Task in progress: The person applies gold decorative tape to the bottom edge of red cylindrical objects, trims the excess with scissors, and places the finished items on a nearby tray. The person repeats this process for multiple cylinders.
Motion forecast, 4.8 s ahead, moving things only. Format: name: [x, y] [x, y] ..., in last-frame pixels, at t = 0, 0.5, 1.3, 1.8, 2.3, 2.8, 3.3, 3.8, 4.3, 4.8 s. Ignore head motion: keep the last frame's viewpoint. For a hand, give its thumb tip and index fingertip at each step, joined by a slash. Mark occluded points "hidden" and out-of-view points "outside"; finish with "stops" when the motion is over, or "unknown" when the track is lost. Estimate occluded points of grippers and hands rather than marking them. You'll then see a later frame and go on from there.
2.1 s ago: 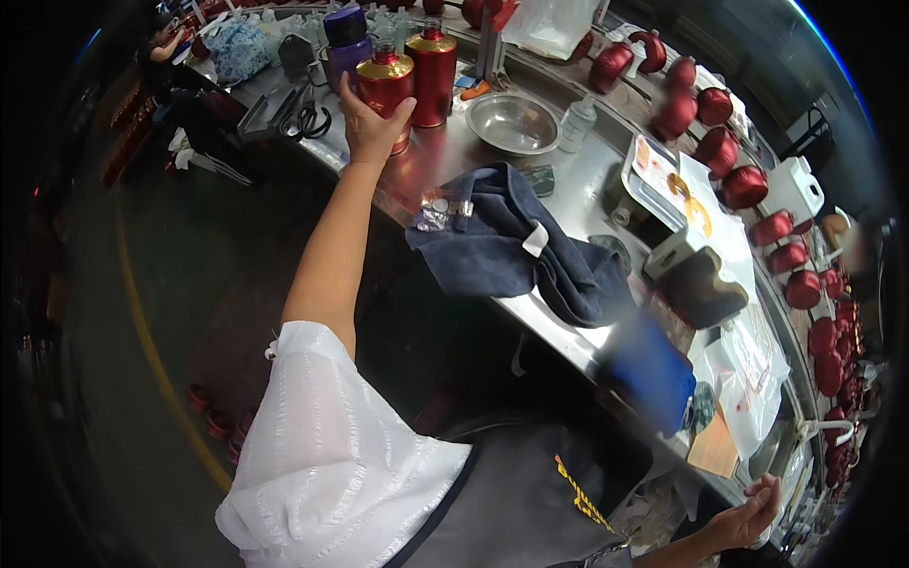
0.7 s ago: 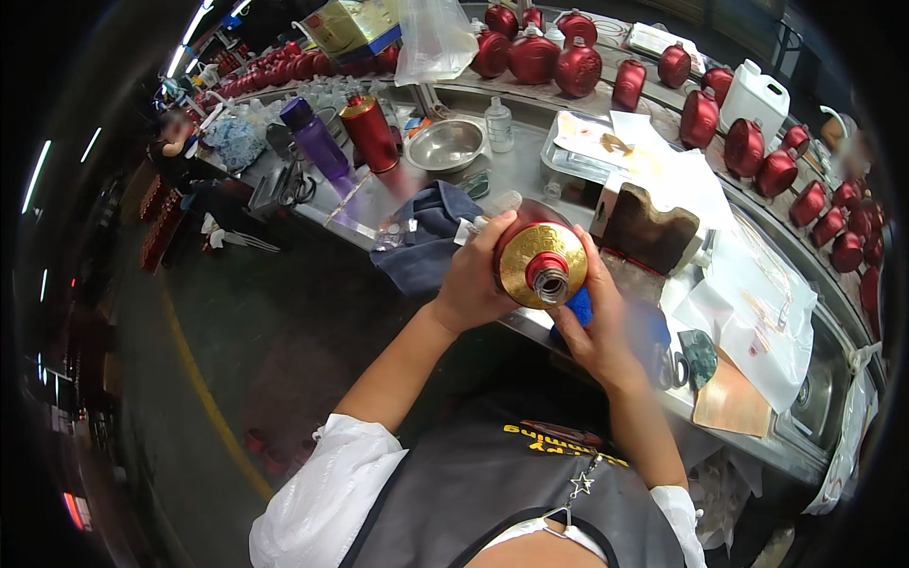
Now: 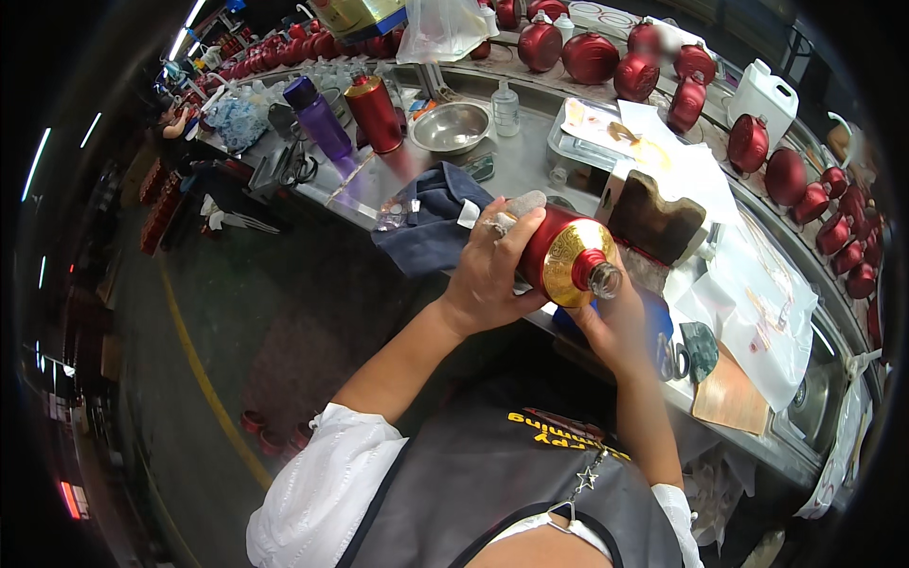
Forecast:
red cylindrical bottle with gold lettering: [562, 256] [607, 234] [645, 272] [646, 275] [643, 274] [645, 272] [645, 270] [651, 268] [651, 266] [643, 266]
left hand: [552, 288]/[544, 216] [599, 280]/[589, 185] [644, 305]/[613, 220] [612, 348]/[627, 259] [608, 350]/[611, 245] [613, 344]/[616, 248] [627, 339]/[628, 243] [631, 330]/[639, 245] [631, 330]/[648, 244] [621, 339]/[629, 238]
right hand: [566, 301]/[595, 233] [615, 279]/[636, 223] [669, 293]/[687, 266] [664, 318]/[677, 290] [651, 334]/[672, 300] [627, 350]/[669, 304] [633, 352]/[663, 310] [635, 362]/[642, 334] [638, 362]/[635, 340] [692, 360]/[692, 350]

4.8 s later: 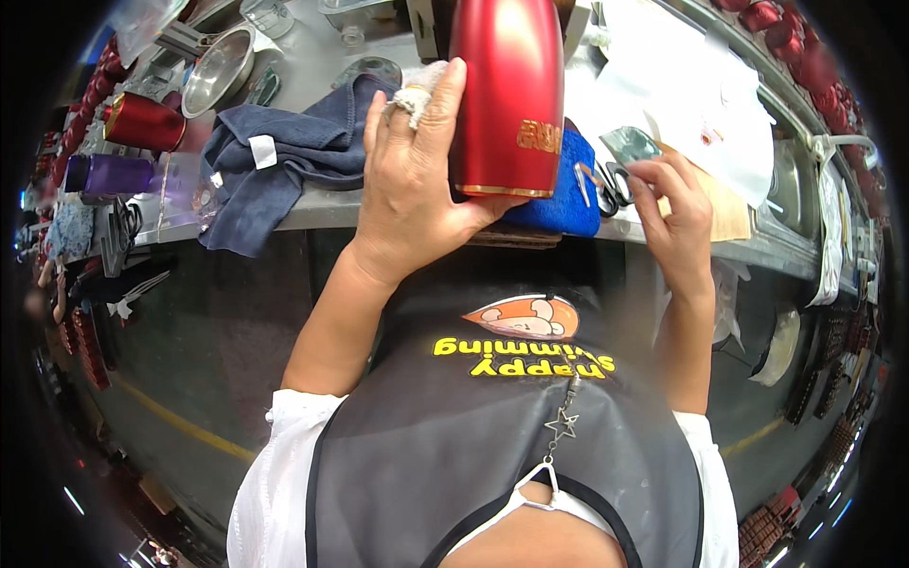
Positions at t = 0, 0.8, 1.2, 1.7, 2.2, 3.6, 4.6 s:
left hand: [525, 196]/[462, 60] [517, 203]/[450, 80] [516, 209]/[446, 92] [522, 195]/[461, 82] [519, 201]/[454, 84] [522, 189]/[454, 87] [498, 172]/[455, 90]
right hand: [637, 182]/[632, 170] [659, 137]/[648, 134] [655, 43]/[662, 49] [604, 171]/[609, 176] [554, 194]/[564, 200] [555, 199]/[570, 205] [548, 194]/[566, 203]

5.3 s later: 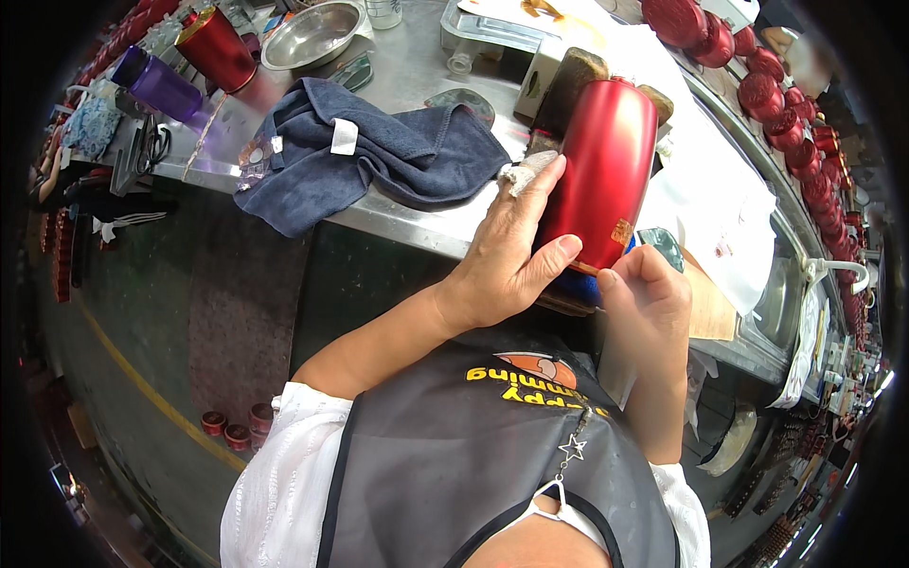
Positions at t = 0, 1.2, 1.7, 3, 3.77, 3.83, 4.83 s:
thin gold tape strip: [587, 268] [587, 276] [588, 269] [600, 274] [600, 288] [600, 289] [601, 277]
right hand: [602, 271]/[613, 286] [612, 281]/[621, 292] [605, 279]/[611, 288] [617, 268]/[618, 277] [677, 264]/[640, 270] [679, 266]/[642, 272] [598, 281]/[621, 262]

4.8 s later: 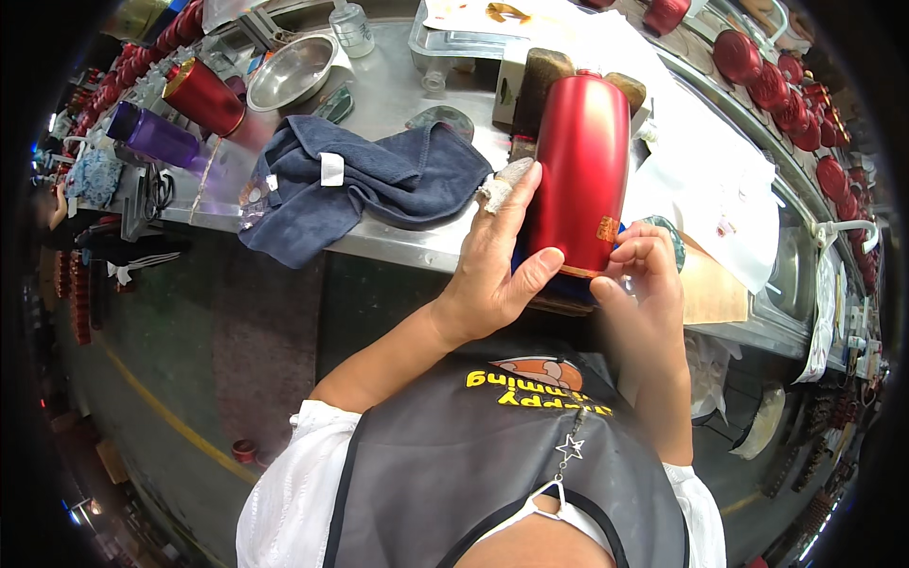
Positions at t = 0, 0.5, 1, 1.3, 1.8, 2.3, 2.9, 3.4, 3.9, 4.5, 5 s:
left hand: [561, 260]/[534, 168] [560, 256]/[536, 169] [554, 263]/[547, 195] [572, 290]/[565, 269] [556, 268]/[548, 260] [563, 259]/[544, 227] [567, 261]/[543, 226] [569, 262]/[542, 225] [560, 259]/[537, 225] [535, 298]/[547, 302] [528, 293]/[540, 301]
right hand: [591, 279]/[613, 256] [601, 290]/[607, 270] [589, 284]/[600, 280] [591, 291]/[599, 288] [598, 278]/[605, 281] [592, 268]/[606, 275] [590, 268]/[604, 277] [593, 272]/[606, 277] [594, 273]/[607, 276] [599, 270]/[609, 268] [636, 282]/[650, 274]

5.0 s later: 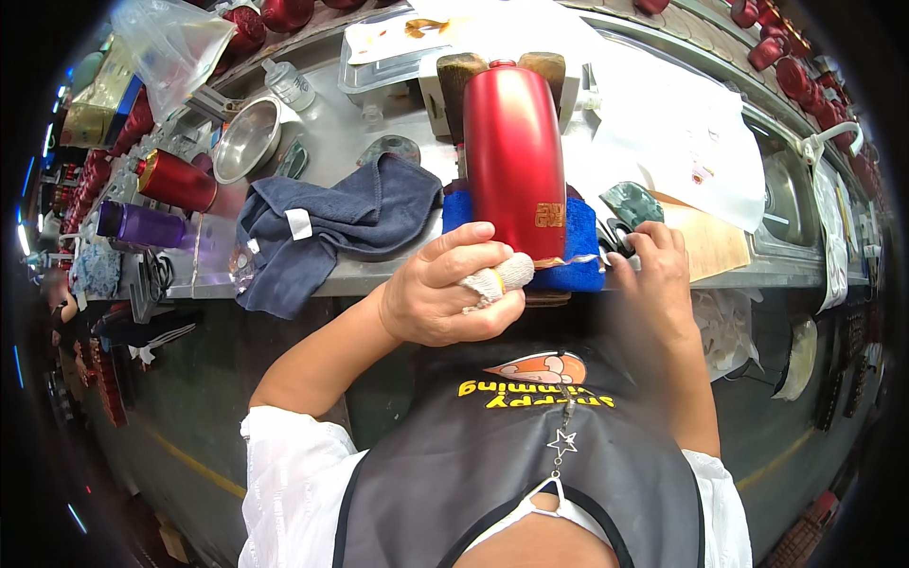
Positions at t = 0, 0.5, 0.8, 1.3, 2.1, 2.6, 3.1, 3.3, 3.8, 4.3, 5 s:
black-handled scissors: [612, 234] [628, 244] [684, 261] [587, 342] [567, 342] [559, 344] [567, 341] [620, 311] [611, 225] hidden hidden
thin gold tape strip: [568, 260] [556, 261] [556, 261] [560, 261] [551, 264] [547, 264] hidden hidden hidden hidden hidden
left hand: [498, 296]/[508, 301] [492, 295]/[500, 294] [515, 260]/[492, 214] [526, 258]/[495, 204] [525, 256]/[501, 204] [527, 257]/[504, 205] [522, 255]/[496, 203] [511, 278]/[516, 267] [506, 301]/[526, 300] [514, 314]/[531, 296] [491, 299]/[501, 296]
right hand: [620, 255]/[631, 243] [638, 269]/[646, 248] [679, 290]/[696, 281] [579, 382]/[610, 361] [553, 383]/[587, 371] [541, 385]/[576, 380] [554, 380]/[583, 381] [589, 353]/[614, 362] [612, 237]/[633, 229] [560, 263]/[549, 206] [560, 261]/[554, 211]

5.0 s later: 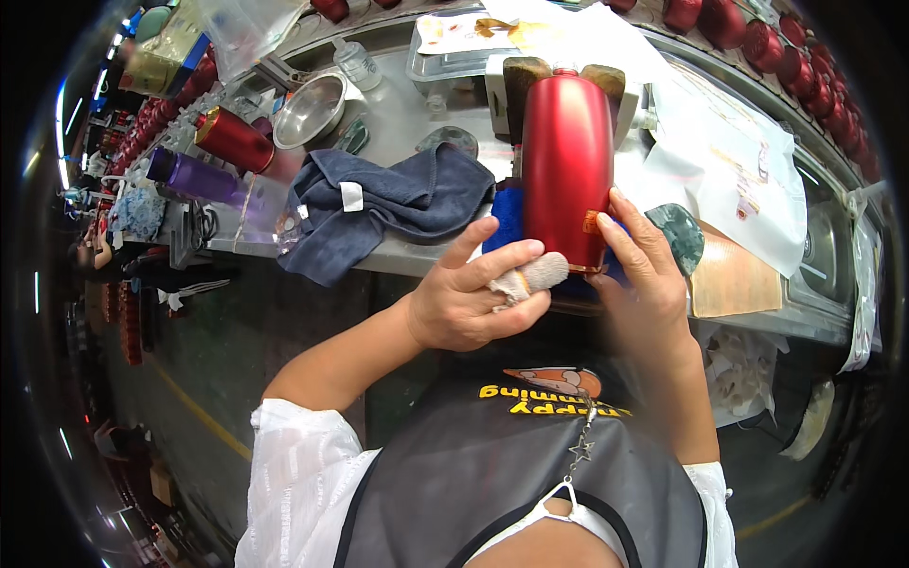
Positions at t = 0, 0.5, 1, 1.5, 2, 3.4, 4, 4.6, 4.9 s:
red cylindrical bottle with gold lettering: [567, 172] [568, 172] [541, 186] [436, 210] [405, 253] [777, 336] [771, 461] [744, 520] [679, 532]
left hand: [526, 297]/[536, 294] [553, 161]/[518, 121] [506, 123]/[562, 137] [365, 188]/[475, 159] [332, 247]/[439, 190] [743, 383]/[770, 218] [709, 440]/[725, 437] [686, 511]/[723, 496] [661, 499]/[678, 488]
right hand: [598, 271]/[598, 221] [694, 185]/[701, 190] [714, 151]/[722, 150] [676, 175]/[675, 165] [542, 251]/[544, 243] [878, 296]/[860, 311] [804, 522]/[798, 511] [736, 567]/[738, 557] outside/[667, 566]

